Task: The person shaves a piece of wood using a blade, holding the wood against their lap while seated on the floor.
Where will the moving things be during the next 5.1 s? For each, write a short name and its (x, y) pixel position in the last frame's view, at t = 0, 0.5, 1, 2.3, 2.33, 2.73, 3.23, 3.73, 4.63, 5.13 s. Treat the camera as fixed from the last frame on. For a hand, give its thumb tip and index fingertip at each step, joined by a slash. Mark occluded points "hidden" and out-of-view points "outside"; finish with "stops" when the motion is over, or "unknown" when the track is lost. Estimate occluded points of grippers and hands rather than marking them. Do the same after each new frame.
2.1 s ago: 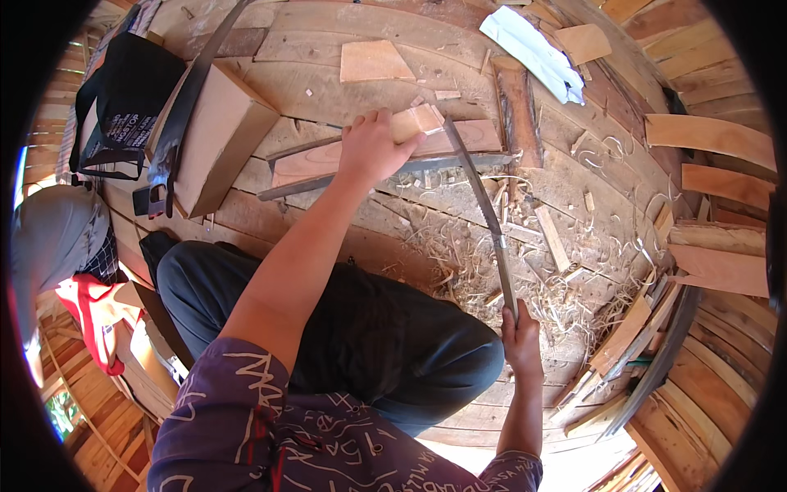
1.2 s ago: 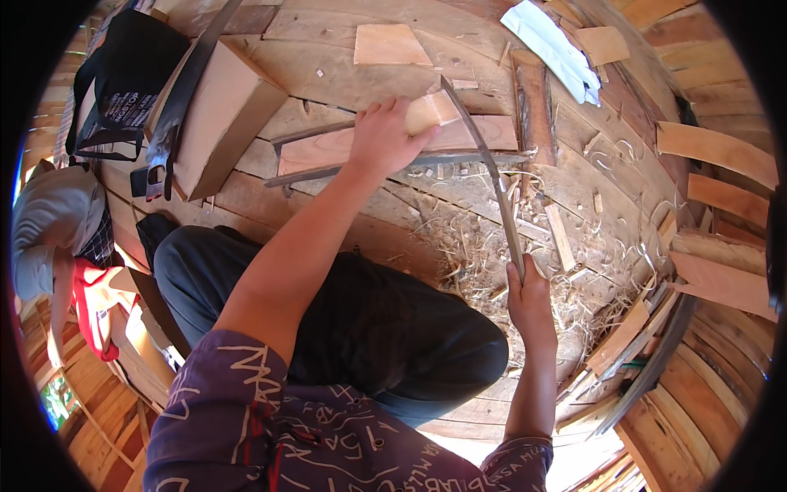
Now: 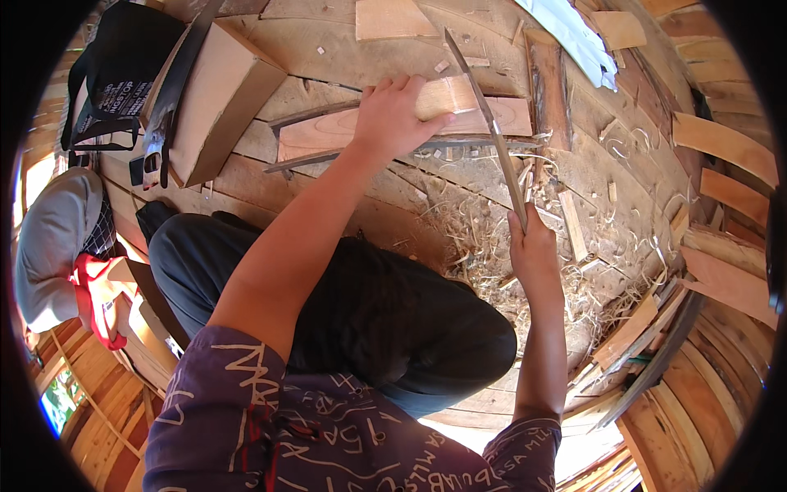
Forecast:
small pale notched wood block: (443, 97) (442, 93) (436, 87) (435, 89) (438, 90) (432, 84) (433, 80) (438, 88) (438, 91) (422, 83)
long-handled saw blade: (496, 128) (510, 164) (521, 184) (512, 154) (509, 146) (528, 189) (526, 165) (507, 134) (508, 144) (500, 141)
left hand: (448, 115)/(419, 86) (446, 114)/(418, 81) (442, 104)/(407, 81) (443, 109)/(410, 83) (445, 110)/(413, 84) (436, 105)/(406, 71) (437, 99)/(403, 79) (440, 107)/(410, 77) (440, 105)/(411, 74) (426, 89)/(391, 72)
right hand: (515, 217)/(520, 217) (519, 248)/(523, 249) (530, 266)/(533, 267) (530, 240)/(534, 244) (527, 231)/(532, 235) (535, 272)/(539, 276) (539, 254)/(542, 256) (524, 224)/(529, 226) (524, 236)/(528, 239) (513, 229)/(518, 234)

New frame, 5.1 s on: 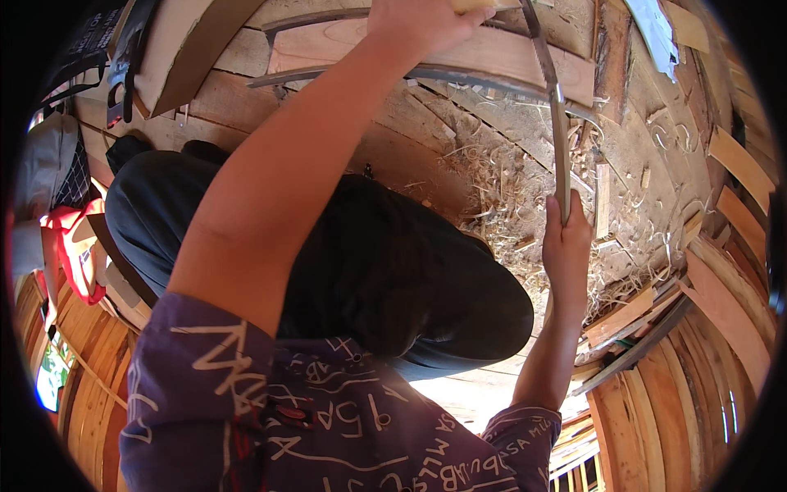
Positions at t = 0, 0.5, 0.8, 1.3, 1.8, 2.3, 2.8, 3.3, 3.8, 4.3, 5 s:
small pale notched wood block: (477, 5) (497, 16) (497, 10) outside outside outside outside outside (281, 12) (318, 33) (323, 48)
long-handled saw blade: (556, 95) (574, 101) (565, 63) (571, 55) (563, 59) (558, 41) (616, 90) (602, 244) (547, 280) (541, 275) (543, 265)
left hand: (482, 13)/outside (496, 35)/outside (497, 38)/outside (488, 11)/outside (479, 18)/outside (479, 16)/outside outside outside (294, 76)/(255, 19) (319, 94)/(290, 29) (317, 99)/(297, 35)
right hand: (552, 196)/(554, 202) (568, 205)/(568, 212) (566, 182)/(569, 186) (569, 194)/(574, 198) (571, 203)/(577, 205) (566, 196)/(574, 202) (585, 226)/(588, 235) (548, 295)/(550, 300) (493, 308)/(508, 309) (480, 294)/(495, 298) (477, 290)/(487, 286)

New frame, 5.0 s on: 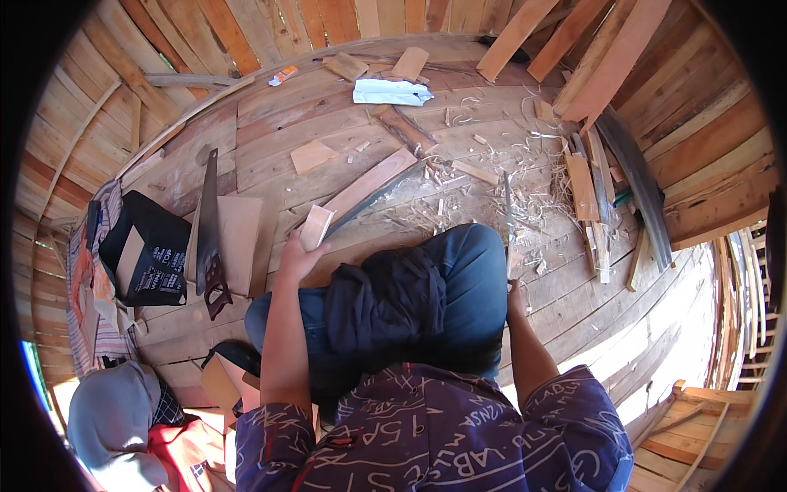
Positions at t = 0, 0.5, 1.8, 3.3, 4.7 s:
small pale notched wood block: (315, 228) (313, 233) (319, 203) (303, 214) (294, 228)
left hand: (327, 246)/(300, 232) (325, 254)/(303, 236) (321, 206)/(324, 217) (319, 227)/(299, 219) (305, 244)/(285, 233)
right hand: (504, 289)/(508, 283) (501, 297)/(515, 291) (459, 257)/(472, 232) (490, 245)/(501, 230) (594, 280)/(593, 284)

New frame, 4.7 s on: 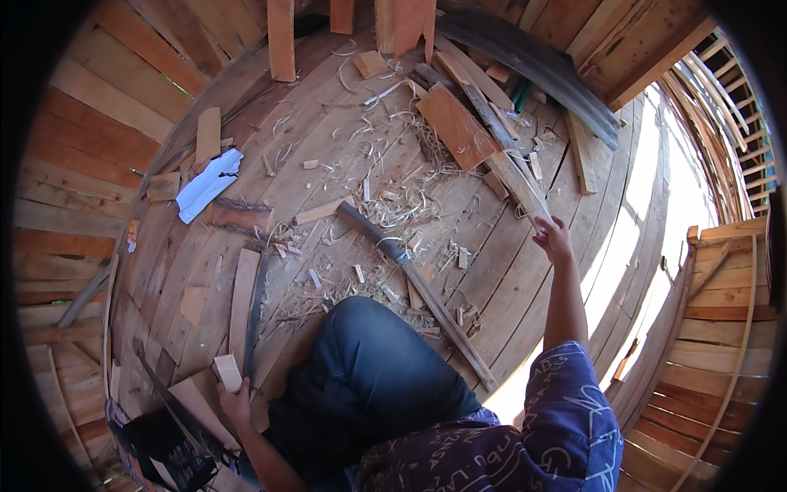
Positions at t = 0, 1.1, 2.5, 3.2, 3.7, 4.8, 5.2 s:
small pale notched wood block: (229, 374) (224, 371) (227, 376) (230, 377) (227, 377) (212, 354) (220, 343)
short tan wood board: hidden hidden (502, 123) (502, 123) (511, 121) (289, 254) (292, 340)
long pale wood slat: (489, 156) (327, 163) (295, 215) stops
thin pointed wood strip: (482, 108) (482, 108) (489, 142) (471, 150) stops
left hand: (245, 381)/(227, 381) (241, 375)/(223, 374) (245, 384)/(228, 383) (247, 388)/(227, 386) (242, 392)/(218, 388) (228, 363)/(214, 363) (236, 362)/(215, 355)
right hand: (539, 217)/(542, 219) (355, 246)/(355, 245) (516, 220)/(525, 216) (505, 185)/(514, 185) (515, 134)/(524, 126) (319, 254)/(320, 245) (302, 313)/(295, 313)

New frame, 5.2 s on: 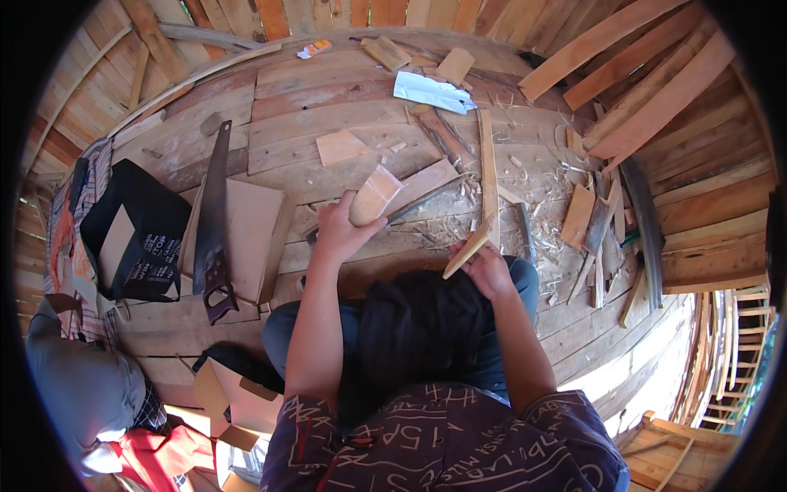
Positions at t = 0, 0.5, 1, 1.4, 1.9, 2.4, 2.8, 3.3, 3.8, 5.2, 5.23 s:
small pale notched wood block: (374, 196) (378, 197) (391, 203) (410, 216) (412, 223) (419, 218) (473, 222) stops
long-handled saw blade: (524, 228) (524, 228) (524, 228) (524, 228) (524, 228) (524, 228) (524, 228) (524, 228) (524, 228) (528, 243) (528, 239)
short tan wood board: (469, 250) (480, 248) (449, 246) (462, 249) (470, 248) (469, 245) (476, 244) (454, 244) (383, 205) (375, 202) (378, 201)
left hand: (383, 223)/(360, 199) (387, 216)/(357, 191) (397, 218)/(381, 208) (414, 230)/(401, 220) (412, 229)/(408, 219) (422, 231)/(415, 224) (440, 210)/(431, 201) (450, 278)/(439, 237) (386, 231)/(360, 202) (386, 216)/(354, 195) (389, 215)/(357, 194)
right hand: (475, 239)/(469, 235) (476, 232)/(462, 239) (449, 234)/(445, 240) (456, 231)/(448, 238) (467, 229)/(449, 236) (461, 229)/(445, 239) (473, 225)/(452, 234) (451, 225)/(422, 236) (465, 221)/(439, 231) (531, 310)/(534, 307) (533, 307)/(537, 303)

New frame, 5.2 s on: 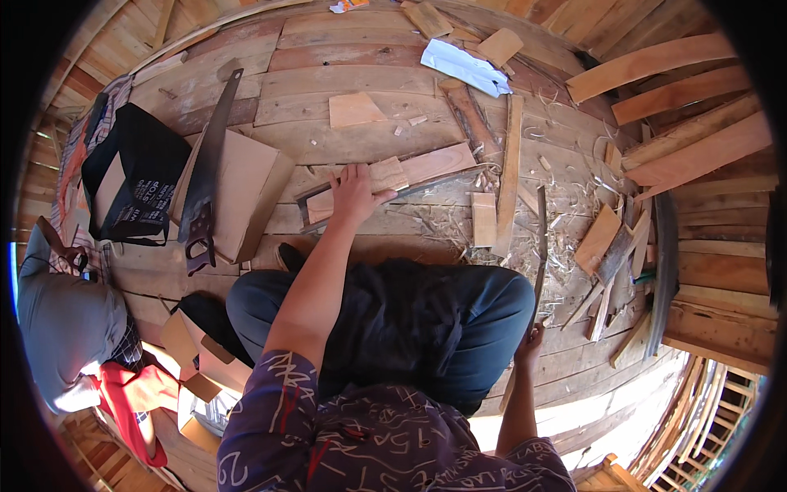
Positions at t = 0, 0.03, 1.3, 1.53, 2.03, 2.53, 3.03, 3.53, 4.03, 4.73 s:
long-handled saw blade: (542, 256) (544, 251) (479, 206) (478, 205) (474, 193) (487, 207) (490, 204) (485, 194) (476, 179) (486, 215)
short tan wood board: (382, 177) (385, 176) (429, 161) stops
left hand: (394, 194)/(364, 165) (397, 194)/(367, 164) (440, 177)/(409, 148) stops
right hand: (526, 328)/(530, 325) (529, 326)/(534, 322) (507, 267)/(511, 253) (506, 267)/(510, 252) (506, 256)/(509, 240) (519, 265)/(521, 251) (520, 262)/(523, 248) (516, 257)/(518, 242) (511, 245)/(513, 231) (520, 271)/(523, 257)

